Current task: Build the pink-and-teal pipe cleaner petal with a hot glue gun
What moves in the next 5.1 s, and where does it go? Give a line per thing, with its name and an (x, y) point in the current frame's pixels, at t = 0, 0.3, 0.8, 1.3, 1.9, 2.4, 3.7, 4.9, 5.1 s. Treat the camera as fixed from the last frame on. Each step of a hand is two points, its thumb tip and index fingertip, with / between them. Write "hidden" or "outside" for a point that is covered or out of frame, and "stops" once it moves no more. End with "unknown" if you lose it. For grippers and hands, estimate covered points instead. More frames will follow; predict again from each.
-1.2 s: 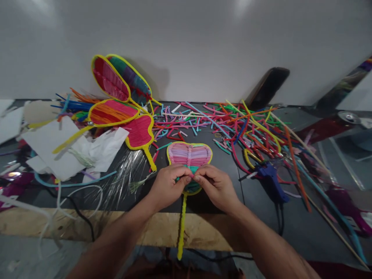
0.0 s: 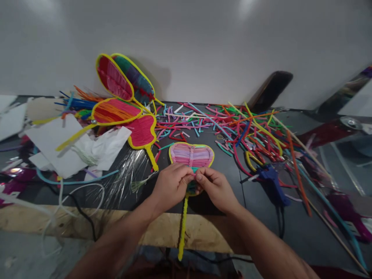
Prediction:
blue hot glue gun: (270, 180) (270, 180) (270, 180) (270, 180) (271, 174) (308, 180) (239, 193) (262, 160) (262, 159)
small pink pipe cleaner piece: (194, 174) (194, 177) (195, 174) (198, 172) (205, 181) (200, 178) (200, 179) (191, 148) (191, 148)
left hand: (191, 175)/(191, 181) (194, 175)/(194, 182) (193, 173)/(194, 176) (195, 173)/(194, 174) (195, 181)/(206, 185) (191, 181)/(202, 185) (197, 180)/(200, 185) (188, 145)/(187, 147) (188, 144)/(187, 146)
right hand: (197, 175)/(197, 183) (198, 177)/(197, 181) (198, 173)/(197, 179) (201, 171)/(199, 175) (271, 183)/(275, 170) (292, 190)/(289, 182) (238, 204)/(231, 184) (261, 163)/(252, 169) (260, 162)/(252, 168)

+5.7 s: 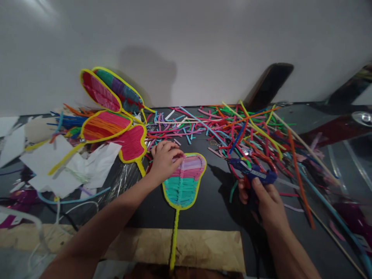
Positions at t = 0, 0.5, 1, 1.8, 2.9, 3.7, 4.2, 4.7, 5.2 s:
blue hot glue gun: (253, 173) (254, 173) (273, 183) (256, 189) stops
left hand: (183, 157)/(183, 156) (184, 158)/(183, 156) (169, 176)/(179, 171) (203, 238)/(206, 217) (179, 158)/(182, 157) (179, 157)/(181, 158) (176, 153)/(180, 151) (158, 169)/(160, 165) (55, 181)/(62, 172)
right hand: (252, 177)/(244, 183) (253, 177)/(245, 181) (256, 185)/(269, 166) (190, 157)/(190, 158) (186, 156)/(187, 159) (188, 155)/(187, 158) (189, 157)/(186, 157) (217, 164)/(211, 163) (209, 167)/(203, 164)

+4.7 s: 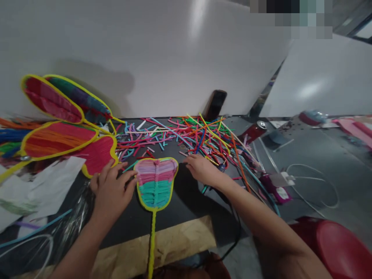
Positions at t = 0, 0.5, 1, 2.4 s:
red bell-shaped petal with yellow stem: (99, 155) (99, 155) (99, 155) (104, 133)
orange-and-red oval petal: (58, 139) (58, 139) (58, 139) (47, 136)
white paper sheets and tissue: (32, 190) (32, 190) (18, 200) outside
left hand: (136, 176)/(138, 173) outside/(6, 196) (85, 204)/(94, 188) (12, 194)/(25, 175)
right hand: (190, 165)/(185, 164) (183, 168)/(179, 166) (161, 186)/(158, 185) (125, 149)/(122, 141)

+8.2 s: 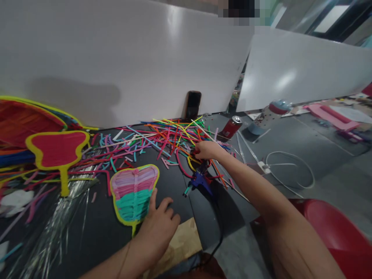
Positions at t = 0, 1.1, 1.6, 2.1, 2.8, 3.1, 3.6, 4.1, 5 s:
blue hot glue gun: (199, 181) (201, 172) (208, 173) (204, 190) stops
red bell-shaped petal with yellow stem: (58, 149) (58, 149) (58, 149) (50, 156) (28, 156) outside outside outside (54, 181)
bunch of short pipe cleaner offcuts: (125, 144) (125, 144) (125, 144) (125, 144) (125, 144) (117, 154) (112, 152) (114, 152) (120, 149)
left hand: (172, 224)/(173, 222) (137, 155)/(141, 144) (119, 174)/(122, 161) (65, 169)/(55, 153) (32, 173)/(23, 155) outside outside outside (6, 171)/(26, 163)
right hand: (196, 156)/(197, 155) (211, 169)/(213, 166) (215, 184)/(214, 173) (220, 193)/(213, 184) (129, 181)/(126, 180) (86, 172)/(85, 170) (64, 158)/(69, 158) (85, 142)/(87, 144) (70, 141)/(74, 137)

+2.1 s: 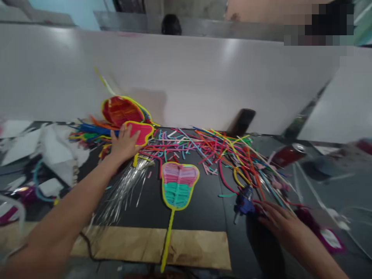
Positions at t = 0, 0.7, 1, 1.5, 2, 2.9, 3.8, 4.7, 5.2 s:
red bell-shaped petal with yellow stem: (139, 133) (128, 130) (113, 123) (103, 119) (99, 118) (136, 151) stops
orange-and-red oval petal: (122, 112) (122, 112) (122, 112) (122, 112) (122, 112) (122, 112) (105, 125) hidden hidden
teal-and-purple oval petal: (144, 113) (144, 113) (144, 113) (144, 113) (144, 113) (144, 114) (117, 125) hidden hidden
white paper sheets and tissue: (58, 151) (58, 151) (58, 151) (58, 151) (58, 151) (58, 151) (58, 151) (60, 137) (88, 116)
bunch of short pipe cleaner offcuts: (177, 144) (177, 144) (168, 146) (164, 143) (166, 143) (174, 142) stops
left hand: (142, 145)/(139, 133) (126, 141)/(124, 129) (109, 137)/(114, 133) (99, 137)/(104, 127) (95, 136)/(101, 126) (113, 136)/(120, 135) (109, 142)/(112, 138) outside (64, 170)/(69, 165)
right hand: (262, 217)/(255, 204) (181, 168)/(177, 166) (151, 151)/(150, 150) (140, 137)/(141, 138) (155, 130)/(154, 132) (144, 127)/(146, 125) (136, 127)/(136, 128) (70, 157)/(69, 144) (89, 140)/(89, 129)

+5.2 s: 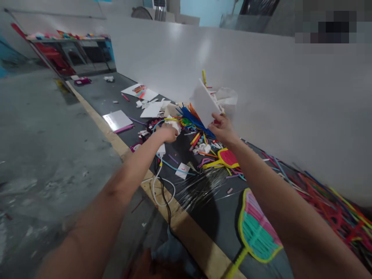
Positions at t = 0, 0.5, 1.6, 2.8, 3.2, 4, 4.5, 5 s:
red bell-shaped petal with yellow stem: (229, 158) (229, 158) hidden (244, 140) stops
white paper sheets and tissue: (210, 103) (195, 118) (187, 129) stops
bunch of long multicolored pipe cleaners: (331, 213) (331, 213) (331, 213) (331, 213) (331, 213) (353, 221) outside outside
bunch of short pipe cleaner offcuts: (272, 167) (272, 167) (272, 167) (278, 160) (282, 170) (274, 170) stops
left hand: (175, 136)/(177, 134) (185, 118)/(188, 107) unknown
right hand: (208, 125)/(208, 115) (209, 140)/(202, 133) (313, 212)/(298, 202) (304, 168)/(304, 159) (294, 189)/(305, 188) (334, 213)/(334, 208) (318, 176)/(323, 173) outside/(362, 171)

